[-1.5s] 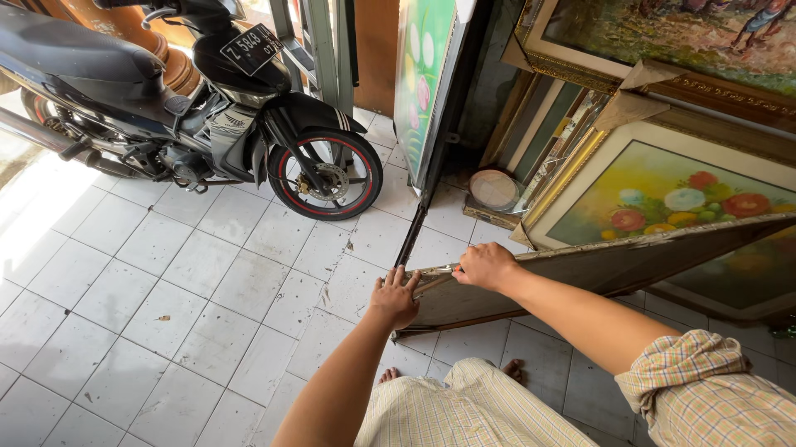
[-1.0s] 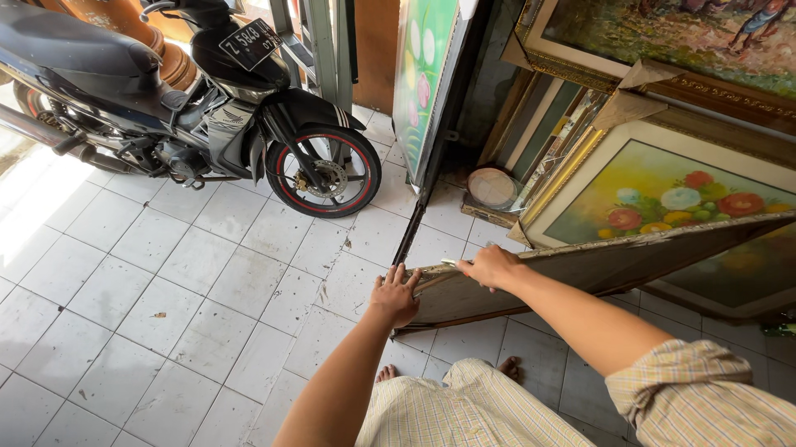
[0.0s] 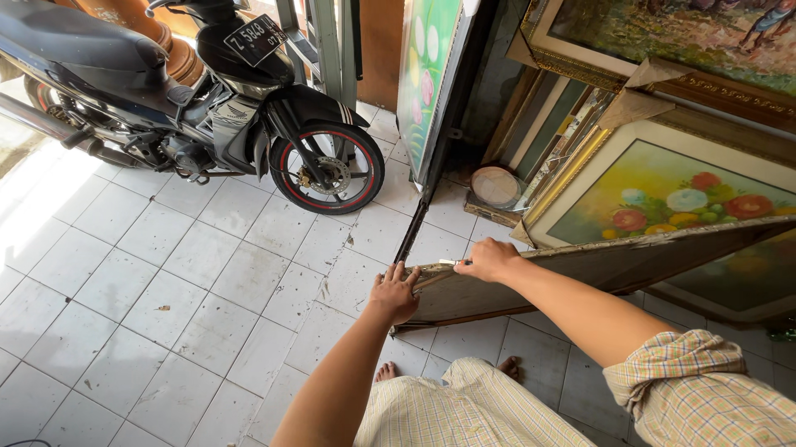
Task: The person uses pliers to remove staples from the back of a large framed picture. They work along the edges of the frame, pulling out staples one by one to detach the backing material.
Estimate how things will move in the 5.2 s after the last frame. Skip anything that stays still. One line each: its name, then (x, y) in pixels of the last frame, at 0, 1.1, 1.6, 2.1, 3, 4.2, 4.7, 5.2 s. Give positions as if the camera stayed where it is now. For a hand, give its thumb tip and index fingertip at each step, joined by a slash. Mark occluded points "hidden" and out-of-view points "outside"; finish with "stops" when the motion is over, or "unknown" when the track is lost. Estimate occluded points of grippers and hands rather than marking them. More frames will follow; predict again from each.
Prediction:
large canvas on wooden stretcher frame: (585, 271) (587, 274) (579, 274) (571, 274) (570, 276) (577, 282) (571, 285) (585, 277)
pliers with orange and black handles: (459, 262) (446, 272) (441, 257) (420, 276) (419, 263) (477, 266) (484, 264) (545, 268)
left hand: (418, 296)/(419, 270) (419, 297)/(418, 271) (399, 301)/(393, 269) (392, 296)/(390, 270) (389, 298)/(389, 282) (397, 302)/(398, 283) (401, 282)/(393, 288) (446, 297)/(452, 276)
right hand: (455, 268)/(479, 274) (440, 280)/(461, 299) (434, 270)/(440, 282) (426, 294)/(435, 287) (421, 279)/(431, 286) (470, 272)/(476, 289) (472, 267)/(475, 281) (532, 273)/(530, 292)

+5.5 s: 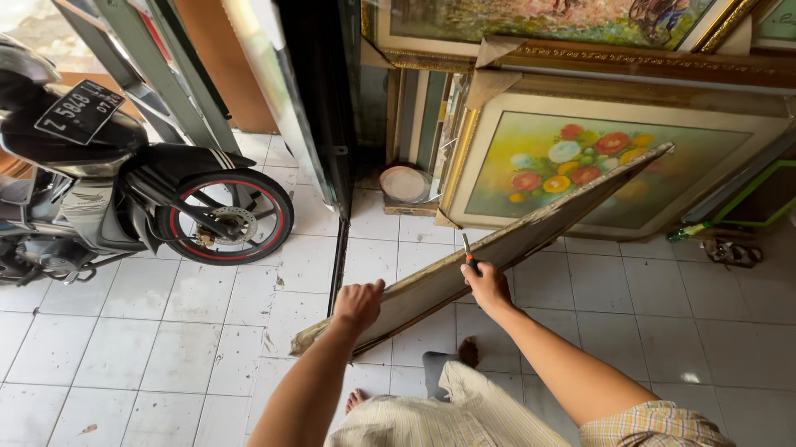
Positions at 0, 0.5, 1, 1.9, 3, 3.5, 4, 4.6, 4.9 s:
large canvas on wooden stretcher frame: (466, 273) (480, 251) (502, 246) (572, 192) (544, 191) (537, 194) (617, 213) (610, 244) (654, 271)
pliers with orange and black handles: (470, 258) (463, 236) (548, 208) (646, 98) (643, 89) (654, 90) stops
clear-handled screwdriver: hidden hidden hidden hidden hidden (619, 165) (709, 214) (761, 183) outside
left hand: (376, 302)/(375, 296) (389, 292)/(392, 275) (492, 250)/(477, 235) (536, 187)/(540, 183) (592, 161)/(579, 161) (625, 172)/(599, 164) (690, 213)/(656, 185) (613, 180)/(604, 163) (561, 221)/(545, 199)
right hand: (459, 267)/(465, 284) (457, 245)/(466, 252) (542, 215)/(544, 230) (646, 99)/(638, 116) (648, 97)/(646, 98) (625, 141)/(617, 149) (747, 190)/(733, 179) (791, 106)/(771, 102) outside/(779, 95)

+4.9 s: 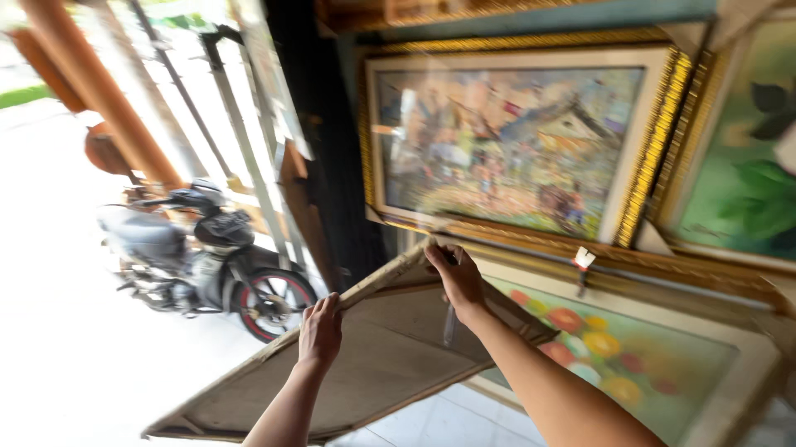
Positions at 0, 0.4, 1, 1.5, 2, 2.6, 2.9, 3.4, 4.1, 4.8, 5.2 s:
large canvas on wooden stretcher frame: (367, 358) (334, 351) (223, 437) (186, 434) (194, 413) (198, 410) (201, 411) (212, 409) (221, 403) (226, 401) (231, 407)
clear-handled screwdriver: (450, 313) (247, 347) (141, 375) (242, 303) (326, 244) (344, 249) (338, 269) (355, 271) (357, 268) (366, 276) (353, 274)
left hand: (343, 312)/(338, 295) (184, 380)/(188, 374) outside (212, 334)/(211, 321) (310, 284)/(312, 285) (310, 286)/(304, 289) (312, 293)/(310, 295) (329, 291)/(319, 288) (344, 282)/(336, 285) (346, 279)/(333, 284) (353, 282)/(339, 284)
right hand: (425, 247)/(435, 249) (169, 288)/(178, 274) (138, 396)/(146, 366) (207, 332)/(222, 326) (319, 214)/(320, 215) (317, 232)/(317, 233) (337, 267)/(338, 273) (363, 271)/(359, 270) (363, 266)/(358, 269) (382, 278)/(364, 272) (356, 279)/(351, 276)

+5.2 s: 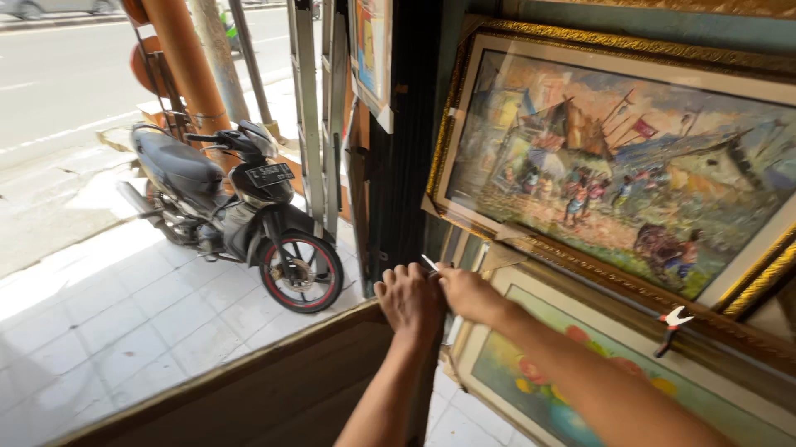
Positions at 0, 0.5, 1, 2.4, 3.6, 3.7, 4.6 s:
large canvas on wooden stretcher frame: (286, 395) (282, 394) (292, 388) (264, 402) (261, 402) (257, 407) (234, 435)
clear-handled screwdriver: (439, 269) (452, 271) (441, 276) (427, 272) (416, 277) (416, 277) (414, 286)
left hand: (438, 278)/(422, 278) (425, 278)/(414, 276) (423, 276)/(410, 274) (394, 271)/(393, 271) (393, 270)/(389, 270) (395, 272)/(389, 272) (370, 289)/(371, 286)
right hand: (444, 277)/(434, 271) (460, 277)/(451, 272) (446, 292)/(439, 280) (437, 277)/(424, 272) (422, 285)/(413, 274) (417, 272)/(410, 269) (421, 292)/(408, 284)

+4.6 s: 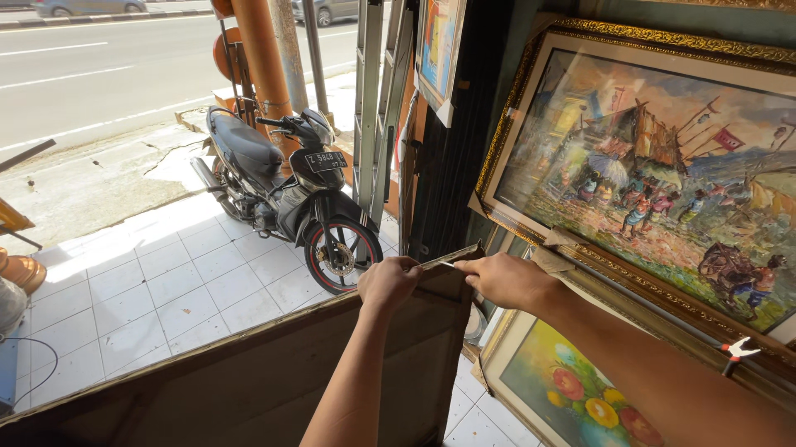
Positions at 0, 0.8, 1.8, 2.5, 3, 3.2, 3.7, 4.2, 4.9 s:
large canvas on wooden stretcher frame: (286, 379) (286, 367) (274, 388) (271, 390) (279, 381) (278, 380) (272, 392) (273, 390) (276, 384)
clear-handled screwdriver: (463, 269) (448, 262) (427, 272) (421, 270) (424, 275) (426, 284) (409, 272) stops
left hand: (419, 268)/(420, 266) (415, 261)/(418, 259) (390, 269)/(392, 272) (395, 271)/(397, 272) (395, 268)/(395, 268) (390, 264)/(390, 263) (370, 274)/(372, 277) (373, 275)/(376, 275) (378, 274)/(380, 277)
right hand: (469, 275)/(457, 267) (455, 267)/(445, 259) (435, 279)/(421, 271) (428, 279)/(426, 282) (432, 290)/(419, 275) (426, 277)/(418, 270) (416, 280)/(403, 270) stops

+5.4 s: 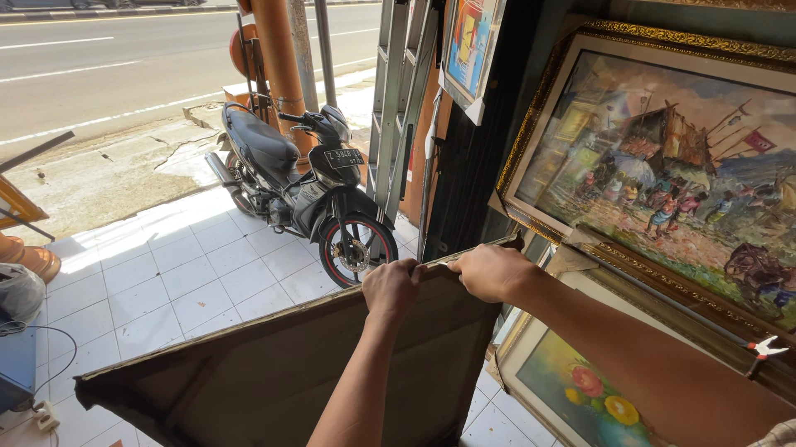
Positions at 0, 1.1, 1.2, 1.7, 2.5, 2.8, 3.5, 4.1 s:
large canvas on wooden stretcher frame: (323, 372) (323, 379) (325, 381) (322, 385) (319, 383) (332, 387) (326, 386) (330, 393)
clear-handled screwdriver: (451, 264) (447, 264) (439, 272) (429, 271) (419, 273) (422, 276) (423, 272) (444, 286)
left hand: (422, 267)/(420, 269) (398, 269)/(398, 273) (399, 270)/(399, 271) (399, 272)/(400, 271) (398, 268)/(400, 269) (405, 273)/(405, 274) (405, 273)/(405, 276) (406, 297)/(401, 281)
right hand: (461, 271)/(452, 271) (454, 273)/(441, 258) (446, 281)/(433, 269) (437, 278)/(431, 277) (410, 265)/(432, 287) (429, 285)/(420, 274) (430, 280)/(434, 285) (453, 298)/(439, 281)

